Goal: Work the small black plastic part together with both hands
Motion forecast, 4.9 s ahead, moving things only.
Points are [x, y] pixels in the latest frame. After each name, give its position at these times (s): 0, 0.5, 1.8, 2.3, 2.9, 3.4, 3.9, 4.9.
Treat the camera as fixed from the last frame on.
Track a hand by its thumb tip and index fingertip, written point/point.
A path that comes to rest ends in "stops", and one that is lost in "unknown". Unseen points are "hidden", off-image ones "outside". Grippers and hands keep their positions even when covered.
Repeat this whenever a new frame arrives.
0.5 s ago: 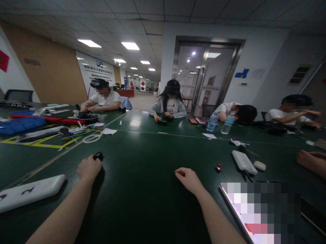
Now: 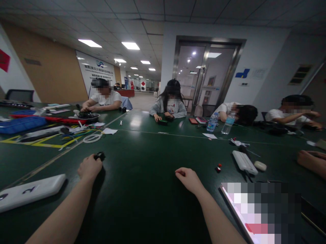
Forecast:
small black plastic part: [100, 157] [98, 156] [138, 164] [161, 186] [160, 184] stops
left hand: [100, 158]/[95, 155] [101, 157]/[94, 156] [138, 168]/[140, 160] [160, 194]/[166, 184] [158, 191]/[164, 180] [158, 191]/[164, 179] [157, 191]/[164, 179] [156, 190]/[161, 184]
right hand: [177, 175]/[174, 172] [177, 175]/[174, 173] [174, 174]/[171, 170] [165, 198]/[164, 189] [184, 166]/[184, 163] [183, 167]/[183, 164] [183, 168]/[183, 165] [161, 191]/[160, 186]

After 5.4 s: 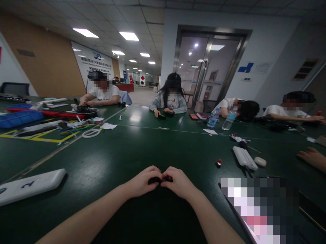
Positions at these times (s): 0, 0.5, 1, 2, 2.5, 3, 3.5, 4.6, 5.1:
small black plastic part: [159, 180] [159, 180] [158, 180] [99, 151] [98, 151] [99, 152] [100, 151] [105, 152] [104, 151]
left hand: [156, 186]/[163, 181] [156, 185]/[161, 182] [157, 186]/[161, 182] [98, 151]/[97, 149] [98, 151]/[96, 148] [97, 151]/[97, 149] [98, 152]/[98, 149] [103, 152]/[103, 149] [103, 152]/[103, 148]
right hand: [161, 185]/[160, 182] [162, 185]/[160, 182] [162, 185]/[160, 182] [177, 169]/[175, 166] [176, 170]/[174, 168] [177, 171]/[174, 169] [177, 171]/[174, 169] [183, 160]/[179, 163] [184, 159]/[179, 163]

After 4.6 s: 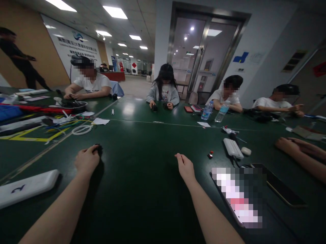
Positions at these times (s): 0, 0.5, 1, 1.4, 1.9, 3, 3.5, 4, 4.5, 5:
small black plastic part: [98, 149] [98, 149] [129, 162] [162, 176] [153, 173] stops
tiny grey insert piece: hidden hidden hidden hidden [184, 151] [178, 160] [177, 161] [173, 162] hidden hidden
right hand: [178, 154]/[174, 156] [179, 153]/[174, 156] [179, 152]/[174, 156] [166, 185]/[164, 175] [181, 154]/[182, 151] [177, 162]/[177, 157] [176, 163]/[177, 159] [171, 166]/[172, 161] [157, 181]/[153, 176] [157, 181]/[153, 176]

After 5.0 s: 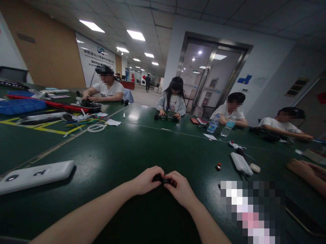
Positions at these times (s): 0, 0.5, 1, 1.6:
small black plastic part: [161, 179] [163, 178] [163, 176] [160, 169]
left hand: [160, 184]/[164, 179] [158, 184]/[168, 185] [159, 185]/[168, 183] [155, 175]/[163, 172]
right hand: [166, 185]/[162, 180] [165, 187]/[162, 181] [167, 183]/[164, 180] [172, 179]/[171, 176]

